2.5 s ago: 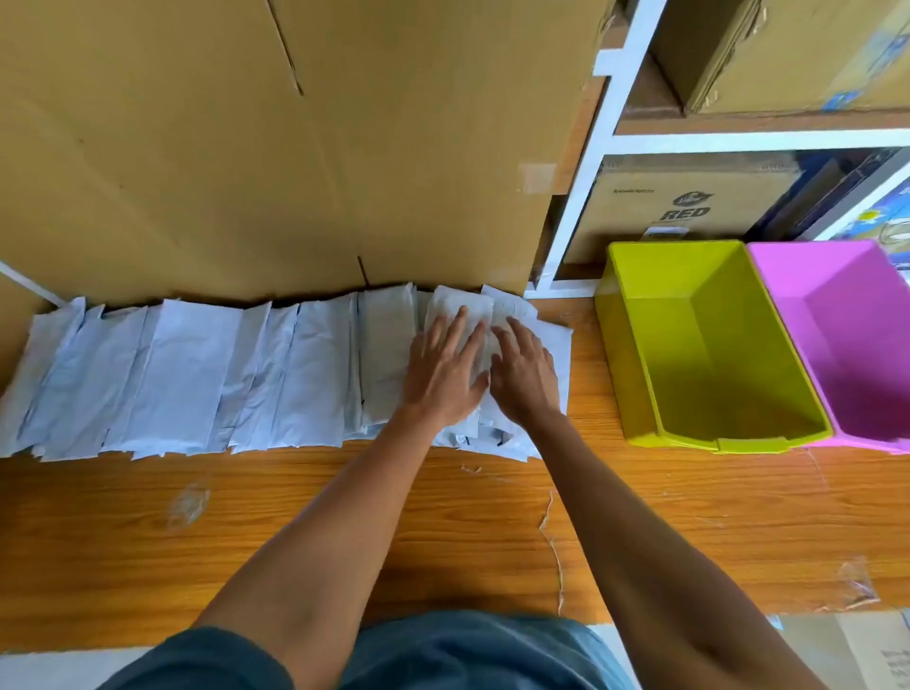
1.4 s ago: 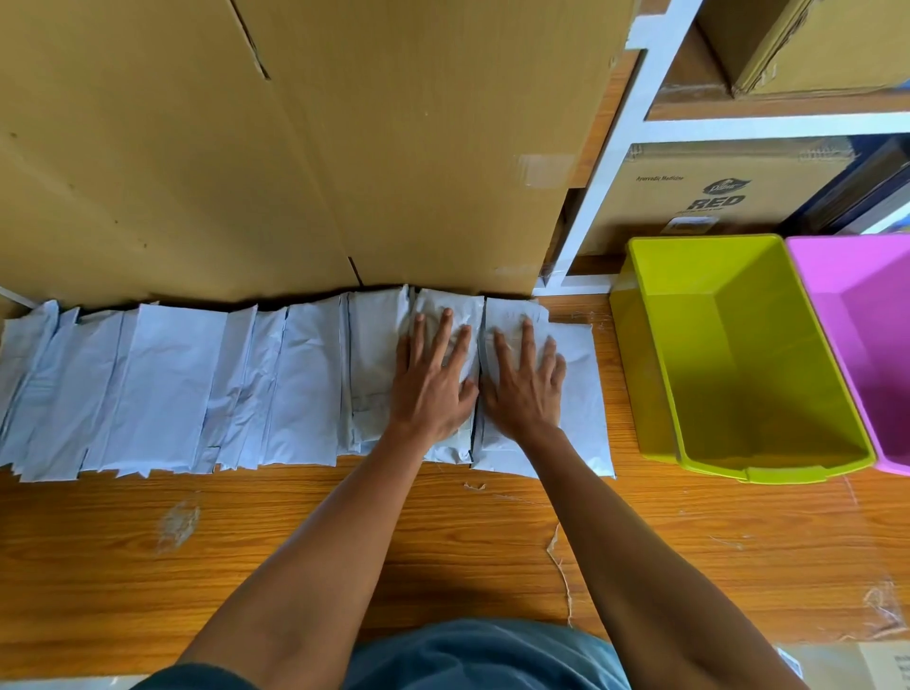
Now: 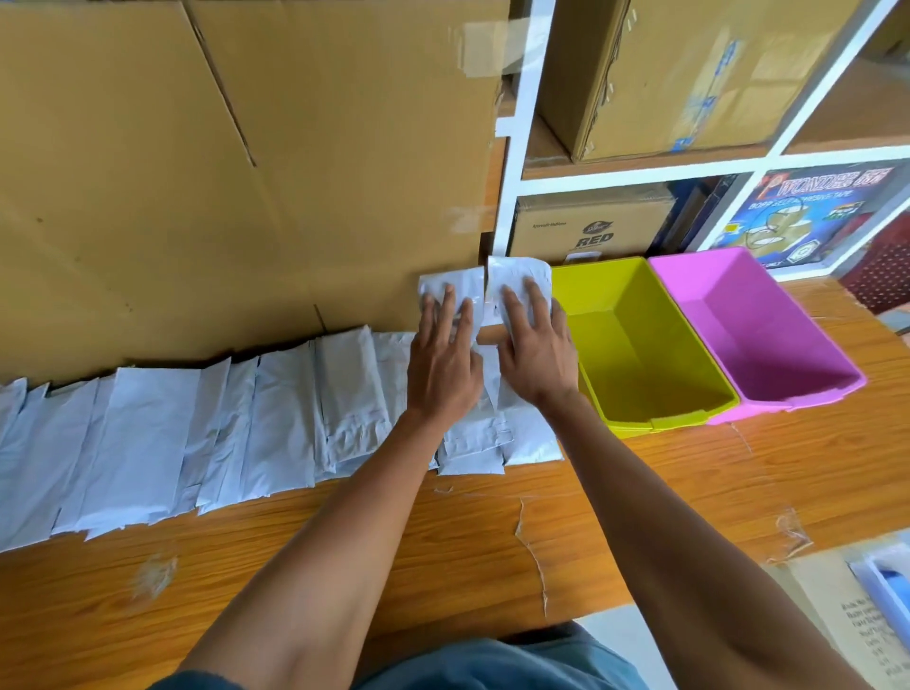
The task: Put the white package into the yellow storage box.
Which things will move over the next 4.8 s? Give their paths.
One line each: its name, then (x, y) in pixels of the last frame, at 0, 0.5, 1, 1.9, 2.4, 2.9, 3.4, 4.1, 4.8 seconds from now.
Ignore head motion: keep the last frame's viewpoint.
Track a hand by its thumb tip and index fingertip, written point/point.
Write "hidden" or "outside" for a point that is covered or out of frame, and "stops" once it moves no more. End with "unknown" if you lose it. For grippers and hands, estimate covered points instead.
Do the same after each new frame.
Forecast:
white package: (455, 349) (553, 327) (585, 318) (620, 338) (591, 364) (582, 359) (590, 364) stops
white package: (522, 334) (620, 327) (629, 337) (642, 361) (625, 361) (616, 357) (626, 353) stops
white package: (466, 423) (466, 423) (466, 423) (466, 423) (466, 423) (466, 423) (466, 423) (466, 423) (463, 394)
white package: (529, 423) (529, 423) (529, 423) (529, 423) (529, 423) (529, 423) (529, 423) (529, 423) (515, 399)
left hand: (465, 352)/(465, 302) (559, 328)/(553, 285) (586, 322)/(581, 277) (625, 341)/(616, 299) (619, 368)/(596, 329) (606, 365)/(582, 328) (604, 317)/(602, 288) (478, 391)/(460, 358) (481, 410)/(465, 366)
right hand: (503, 337)/(510, 293) (600, 332)/(600, 285) (610, 348)/(603, 312) (639, 333)/(635, 308) (613, 369)/(604, 330) (606, 369)/(602, 331) (621, 321)/(613, 290) (510, 372)/(499, 345) (502, 403)/(497, 368)

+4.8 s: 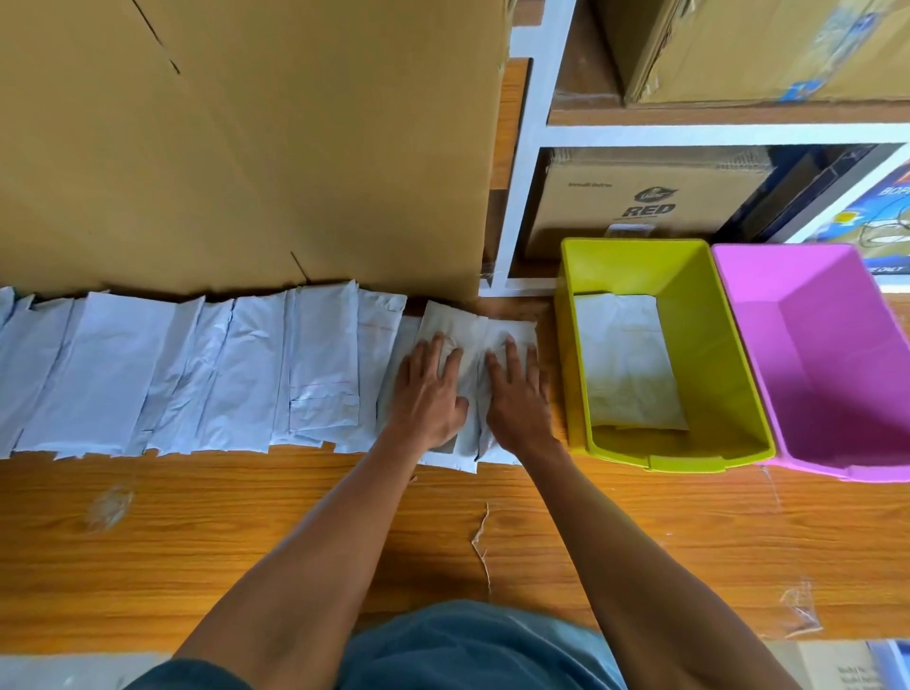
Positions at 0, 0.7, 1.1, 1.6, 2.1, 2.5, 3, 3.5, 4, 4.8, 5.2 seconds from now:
white package: (448, 377) (446, 383) (445, 383) (439, 349) (502, 290) (593, 319) (641, 332) (615, 352) (603, 360) (595, 357) (595, 357)
white package: (508, 391) (510, 390) (507, 390) (505, 338) (604, 267) (671, 310) (689, 332) (659, 355) (645, 361) stops
left hand: (464, 399)/(455, 346) (469, 394)/(466, 346) (459, 394)/(462, 341) (458, 349)/(454, 294) (509, 275)/(505, 223) (607, 312)/(621, 256) (670, 326)/(666, 278) (645, 343)/(624, 305) (636, 351)/(615, 317) (624, 358)/(600, 314) (627, 342)/(608, 307)
right hand: (491, 395)/(493, 352) (482, 397)/(490, 350) (488, 401)/(487, 355) (496, 359)/(486, 304) (579, 282)/(593, 216) (648, 317)/(664, 255) (654, 340)/(673, 284) (628, 357)/(641, 310) (629, 361)/(638, 321) (627, 346)/(634, 308) (628, 338)/(634, 303)

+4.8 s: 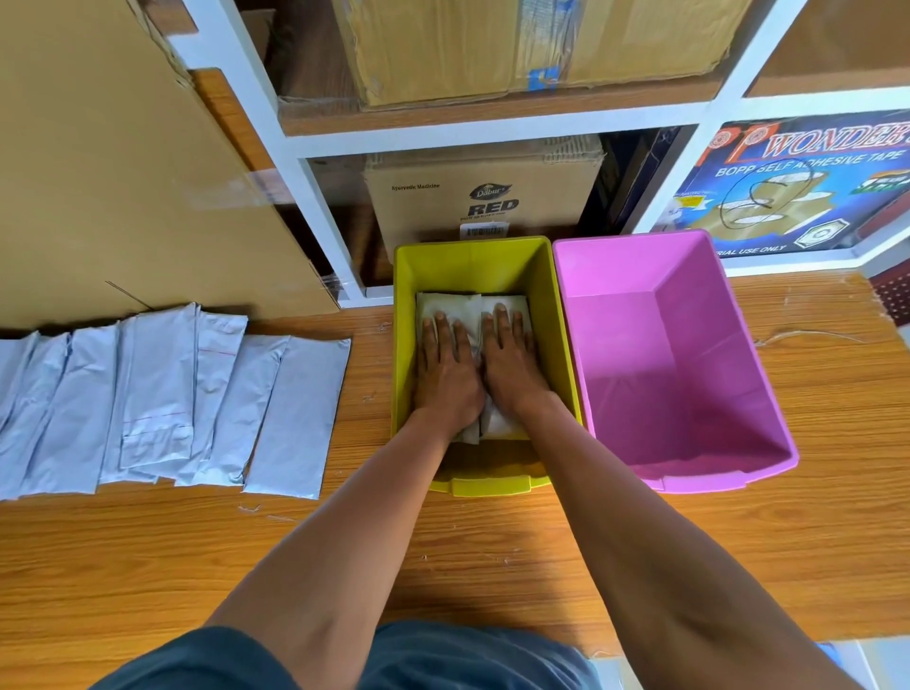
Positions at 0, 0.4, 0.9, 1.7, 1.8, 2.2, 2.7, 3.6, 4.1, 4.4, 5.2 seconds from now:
white package: (159, 386) (159, 386) (159, 386) (159, 386) (159, 386) (159, 386) (165, 382) (173, 399) (173, 415) (178, 416) (247, 398)
white package: (299, 415) (299, 415) (299, 415) (299, 415) (299, 415) (299, 415) (298, 412) (315, 413) (318, 422) (312, 406) (375, 354)
left hand: (481, 365)/(454, 321) (481, 349)/(466, 312) (481, 351)/(465, 311) (389, 349)/(380, 300) (348, 355)/(337, 311) (226, 397)/(213, 361) (187, 380)/(168, 343) (210, 391)/(189, 339) (207, 408)/(192, 354) (213, 407)/(187, 347) (285, 382)/(266, 310)
right hand: (486, 352)/(493, 311) (491, 342)/(496, 305) (488, 344)/(495, 306) (433, 334)/(437, 301) (387, 337)/(397, 305) (266, 383)/(270, 348) (255, 414)/(276, 375) (275, 420)/(290, 376) (290, 436)/(291, 392) (290, 419)/(287, 370) (346, 360)/(347, 297)

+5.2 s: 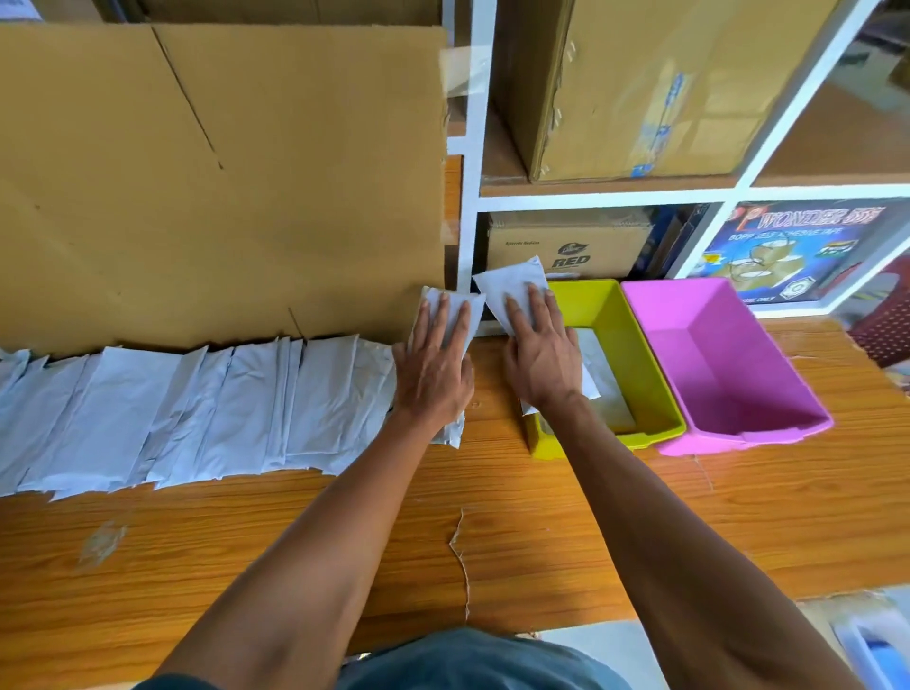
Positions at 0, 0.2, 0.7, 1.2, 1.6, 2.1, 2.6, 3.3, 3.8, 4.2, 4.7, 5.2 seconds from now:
white package: (445, 366) (495, 364) (552, 358) (560, 348) (564, 357) (557, 368) stops
white package: (536, 336) (587, 341) (627, 349) (609, 360) (598, 368) stops
left hand: (466, 358)/(462, 303) (516, 351)/(511, 300) (573, 341)/(565, 296) (580, 331)/(571, 291) (582, 336)/(570, 302) (579, 356)/(571, 318) (573, 349)/(557, 321) (573, 355)/(557, 329) (567, 333)/(561, 303) (483, 352)/(476, 326) (351, 386)/(342, 364) (343, 396)/(325, 359)
right hand: (511, 343)/(512, 299) (565, 348)/(564, 306) (598, 350)/(599, 310) (584, 365)/(588, 332) (574, 382)/(580, 334) (581, 366)/(588, 329) (577, 353)/(582, 324) (573, 361)/(577, 332) (582, 347)/(578, 314) (497, 336)/(503, 322) (391, 374)/(392, 358) (352, 401)/(360, 369)

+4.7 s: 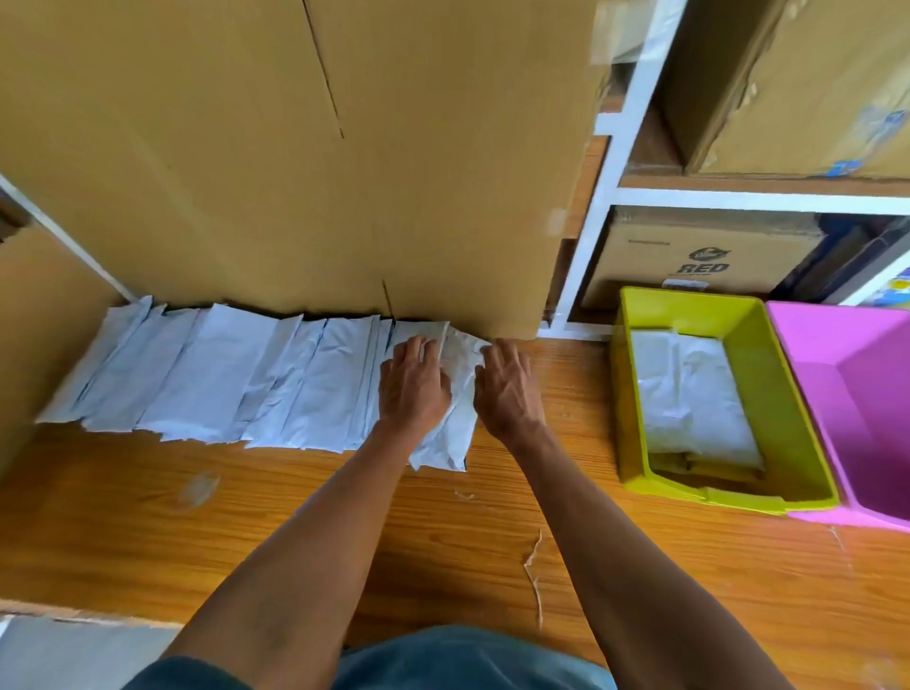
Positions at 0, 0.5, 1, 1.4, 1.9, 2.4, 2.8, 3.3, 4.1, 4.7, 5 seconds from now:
white package: (414, 381) (409, 380) (418, 382) (416, 383) (417, 385) (413, 388) (423, 381) (478, 357) (667, 359) (672, 377) (665, 382)
white package: (454, 388) (450, 394) (459, 395) (471, 394) (472, 395) (478, 399) (500, 395) (562, 367) (743, 379) (726, 391) (724, 393)
left hand: (439, 379)/(431, 354) (427, 386)/(413, 345) (446, 390)/(426, 342) (438, 390)/(427, 339) (448, 392)/(444, 347) (436, 389)/(440, 348) (444, 383)/(450, 340) (501, 357)/(507, 308) (694, 350)/(697, 303) (708, 368)/(698, 330) (704, 371)/(684, 341)
right hand: (482, 374)/(485, 356) (435, 393)/(446, 360) (469, 390)/(468, 347) (468, 399)/(464, 356) (444, 388)/(458, 352) (458, 399)/(466, 355) (478, 393)/(486, 347) (538, 364)/(551, 314) (715, 368)/(732, 317) (697, 400)/(712, 344) (696, 403)/(721, 344)

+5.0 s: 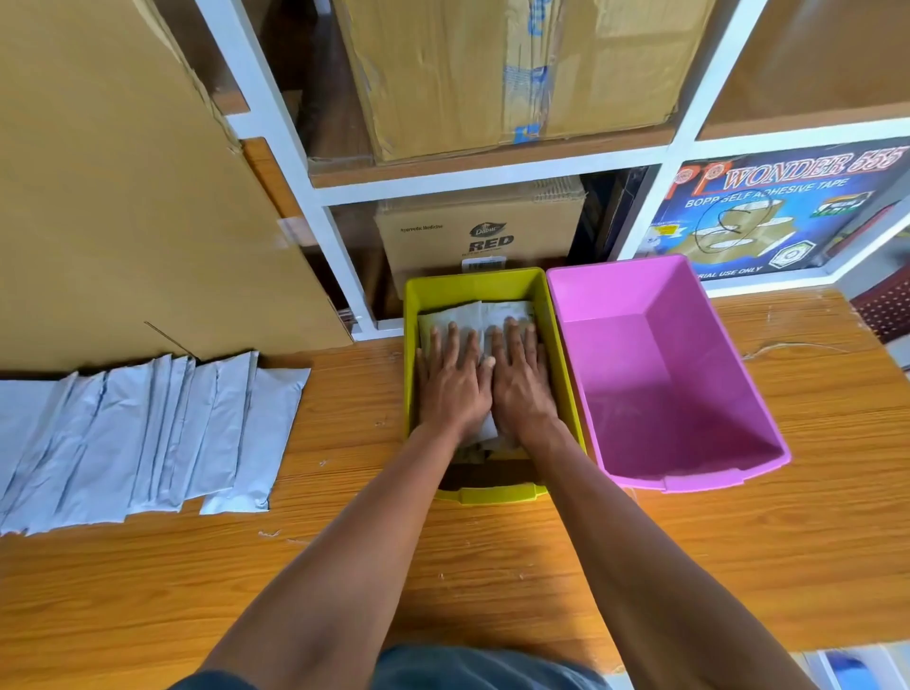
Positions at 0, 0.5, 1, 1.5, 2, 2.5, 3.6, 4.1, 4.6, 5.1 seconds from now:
white package: (223, 423) (223, 423) (223, 423) (223, 423) (223, 423) (223, 423) (226, 425) (247, 439) (250, 441) (257, 442)
white package: (264, 438) (264, 438) (264, 438) (264, 438) (264, 438) (264, 438) (264, 437) (311, 434) (316, 432) (343, 433)
left hand: (485, 356)/(471, 325) (485, 363)/(466, 327) (484, 364)/(470, 322) (487, 370)/(474, 328) (486, 365)/(475, 317) (341, 376)/(332, 347) (230, 439)/(225, 404) (254, 447)/(254, 426) (276, 453)/(256, 401) (282, 451)/(262, 397)
right hand: (493, 387)/(503, 324) (492, 382)/(499, 323) (486, 360)/(499, 316) (480, 368)/(489, 324) (490, 360)/(499, 313) (376, 375)/(380, 350) (244, 450)/(255, 408) (307, 446)/(305, 407) (294, 448)/(296, 410) (304, 451)/(326, 401)

